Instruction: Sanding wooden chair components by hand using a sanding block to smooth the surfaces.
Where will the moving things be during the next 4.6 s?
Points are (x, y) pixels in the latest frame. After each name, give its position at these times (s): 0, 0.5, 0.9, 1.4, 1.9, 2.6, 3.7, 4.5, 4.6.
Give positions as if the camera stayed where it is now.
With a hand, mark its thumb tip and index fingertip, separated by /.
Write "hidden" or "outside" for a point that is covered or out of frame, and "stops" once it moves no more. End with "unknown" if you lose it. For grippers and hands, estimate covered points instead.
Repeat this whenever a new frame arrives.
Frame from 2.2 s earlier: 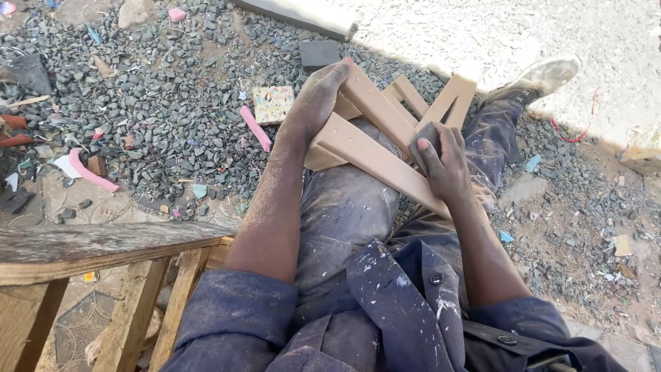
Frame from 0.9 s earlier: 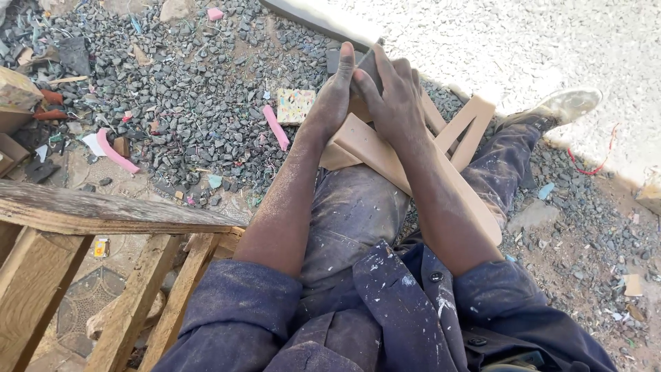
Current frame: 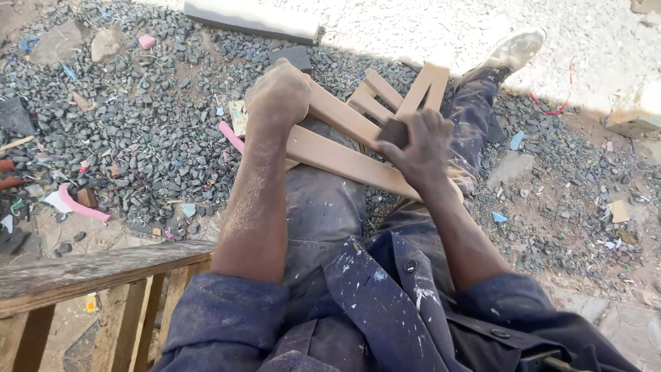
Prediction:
V-shaped wooden chair leg: (349, 143) (363, 140) (357, 142) (357, 143) (380, 138) (400, 133) (387, 134) (373, 126) (370, 132)
dark sandpaper block: (393, 134) (466, 154) (404, 156) (418, 178) (403, 173) (340, 147) (307, 139) (355, 155) (386, 166)
left hand: (298, 81)/(289, 85) (313, 72)/(285, 73) (295, 63)/(282, 71) (311, 96)/(301, 63) (343, 78)/(342, 59) (289, 68)/(357, 60) (286, 100)/(307, 126) (268, 104)/(303, 120) (267, 99)/(306, 121)
right hand: (369, 142)/(397, 127) (449, 159)/(468, 152) (390, 162)/(407, 152) (429, 182)/(421, 176) (417, 181)/(400, 157) (355, 163)/(333, 131) (311, 160)/(307, 120) (351, 174)/(353, 137) (388, 188)/(391, 153)

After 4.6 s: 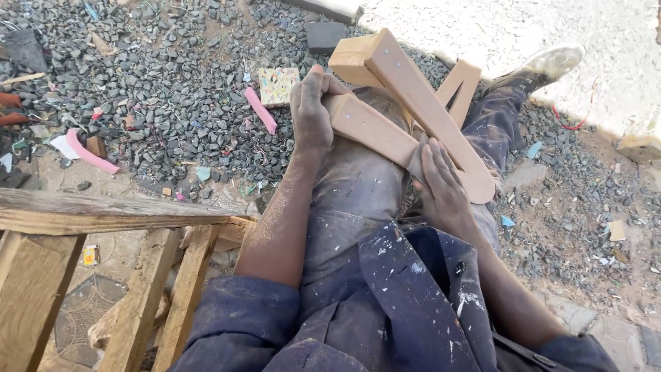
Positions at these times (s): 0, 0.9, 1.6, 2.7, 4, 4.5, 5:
dark sandpaper block: (418, 160) (359, 116) hidden (451, 164) (395, 132) (403, 126) (416, 139)
left hand: (314, 72)/(347, 101) (320, 79)/(349, 100) (315, 83)/(344, 101) (344, 87)/(332, 110) (316, 79)/(331, 94) (344, 86)/(342, 84) (389, 115)/(372, 116)
right hand: (417, 182)/(425, 148) (389, 163)/(369, 105) (403, 146)/(379, 109) (470, 181)/(443, 158) (424, 150)/(390, 126) (425, 140)/(393, 123) (443, 175)/(417, 134)

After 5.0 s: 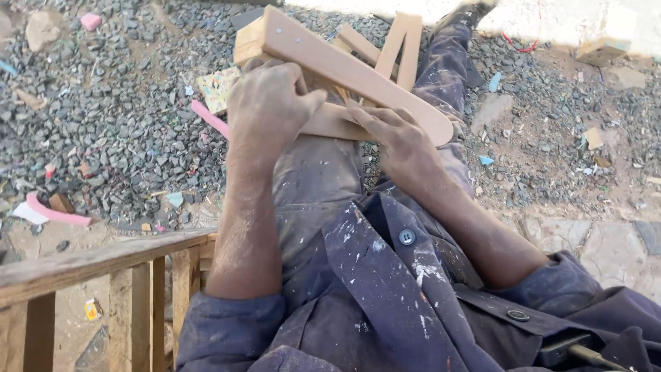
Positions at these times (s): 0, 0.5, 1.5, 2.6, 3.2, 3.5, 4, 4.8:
V-shaped wooden chair leg: (346, 91) (353, 100) (336, 97) (329, 106) (327, 103) (327, 101) (321, 106) (314, 107)
dark sandpaper block: (351, 114) (425, 131) (433, 125) (407, 122) (387, 126) (380, 128) (391, 132) (385, 133)
left hand: (316, 96)/(299, 102) (340, 113)/(344, 112) (367, 130)/(364, 133) (354, 84)/(357, 57) (366, 92)/(342, 82) (365, 92)/(347, 79) (374, 103)/(343, 79) (369, 89)/(340, 81)
right hand: (389, 143)/(351, 108) (448, 139)/(423, 129) (438, 131)/(440, 119) (418, 133)/(415, 119) (402, 125)/(400, 124) (389, 131)/(384, 126) (417, 131)/(405, 127) (395, 135)/(395, 130)

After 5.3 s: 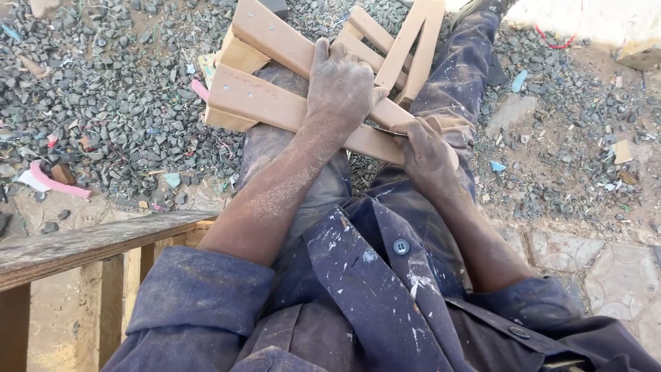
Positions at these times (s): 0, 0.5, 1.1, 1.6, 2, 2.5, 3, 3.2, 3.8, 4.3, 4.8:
dark sandpaper block: (395, 132) (442, 116) (422, 129) (436, 129) (422, 122) (405, 116) (419, 121) (401, 117) (395, 105) (446, 139) (402, 150)
left hand: (385, 86)/(358, 74) (381, 77)/(352, 71) (373, 75)/(355, 78) (367, 77)/(355, 76) (365, 76)/(357, 79) (381, 67)/(357, 78) (386, 67)/(357, 78) (390, 68)/(358, 84) (390, 61)/(360, 77) (377, 69)/(359, 84) (382, 66)/(360, 83)
right hand: (401, 140)/(397, 129) (450, 134)/(470, 107) (419, 142)/(435, 117) (415, 146)/(439, 110) (398, 140)/(426, 105) (383, 124)/(410, 101) (397, 135)/(421, 109) (378, 126)/(407, 102) (370, 122)/(399, 85) (448, 155)/(450, 138) (413, 172)/(406, 147)

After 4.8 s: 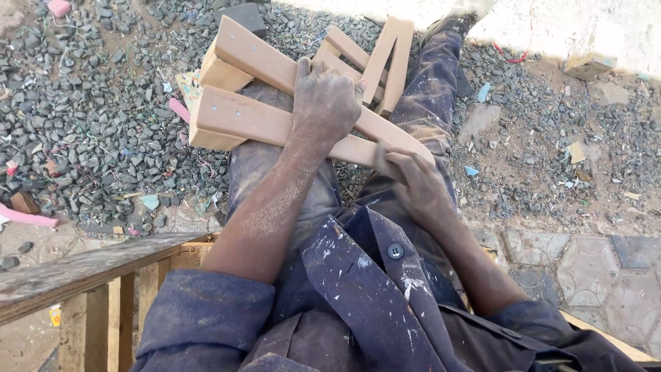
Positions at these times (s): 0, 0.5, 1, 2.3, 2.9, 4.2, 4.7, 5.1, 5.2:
V-shaped wooden chair leg: (313, 109) (313, 112) (312, 113) (319, 111) (321, 110) (326, 112) (332, 120) stops
dark sandpaper block: (385, 159) (397, 159) (372, 142) (434, 148) (370, 161) (375, 132) (399, 145) (397, 148) (398, 143)
left hand: (364, 79)/(342, 95) (355, 83)/(344, 96) (352, 85)/(347, 90) (363, 85)/(351, 97) (364, 84)/(351, 96) (377, 67)/(362, 99) (382, 78)/(366, 99) (382, 86)/(368, 100) (380, 89)/(367, 102)
right hand: (397, 180)/(389, 156) (406, 166)/(391, 151) (385, 147)/(363, 131) (450, 158)/(430, 137) (372, 174)/(363, 152) (410, 148)/(388, 145) (419, 135)/(401, 133) (407, 149)/(393, 146) (404, 146)/(394, 135)

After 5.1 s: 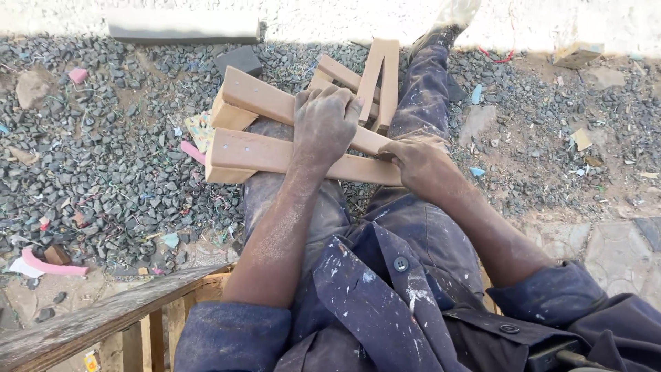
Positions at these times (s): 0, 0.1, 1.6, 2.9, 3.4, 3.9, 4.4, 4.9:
V-shaped wooden chair leg: (322, 139) (321, 139) (381, 26) (387, 89) (390, 90) (398, 92) (397, 91) (408, 94)
dark sandpaper block: (386, 156) (386, 151) (414, 136) (371, 145) (376, 145) (394, 137) (408, 121) (465, 103)
left hand: (361, 100)/(350, 115) (359, 103)/(350, 117) (360, 68)/(366, 32) (354, 84)/(341, 84) (370, 105)/(356, 123) (376, 89)/(367, 133) (372, 89)/(368, 133) (397, 128)/(383, 133)
right hand: (396, 156)/(382, 154) (392, 154)/(381, 144) (411, 122)/(413, 122) (371, 133)/(373, 137) (379, 132)/(380, 135) (400, 122)/(400, 126) (402, 118)/(404, 117) (469, 95)/(481, 92)

